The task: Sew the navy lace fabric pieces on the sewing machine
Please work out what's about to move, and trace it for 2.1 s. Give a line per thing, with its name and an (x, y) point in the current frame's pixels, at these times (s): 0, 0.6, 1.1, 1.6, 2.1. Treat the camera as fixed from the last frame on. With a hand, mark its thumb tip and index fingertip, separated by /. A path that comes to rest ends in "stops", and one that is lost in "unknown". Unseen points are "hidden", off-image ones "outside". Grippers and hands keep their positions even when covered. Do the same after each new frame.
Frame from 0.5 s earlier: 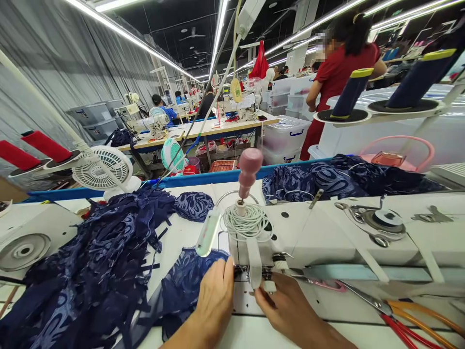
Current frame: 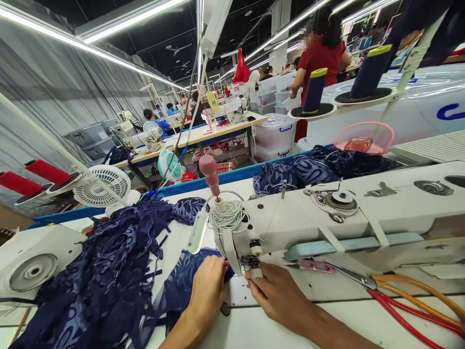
left hand: (222, 266)/(229, 269) (225, 263)/(228, 276) (229, 269)/(237, 274) (245, 293)/(245, 283) (232, 284)/(240, 275)
right hand: (256, 277)/(250, 283) (247, 290)/(252, 302) (255, 282)/(243, 284) (257, 285)/(238, 283) (254, 281)/(235, 275)

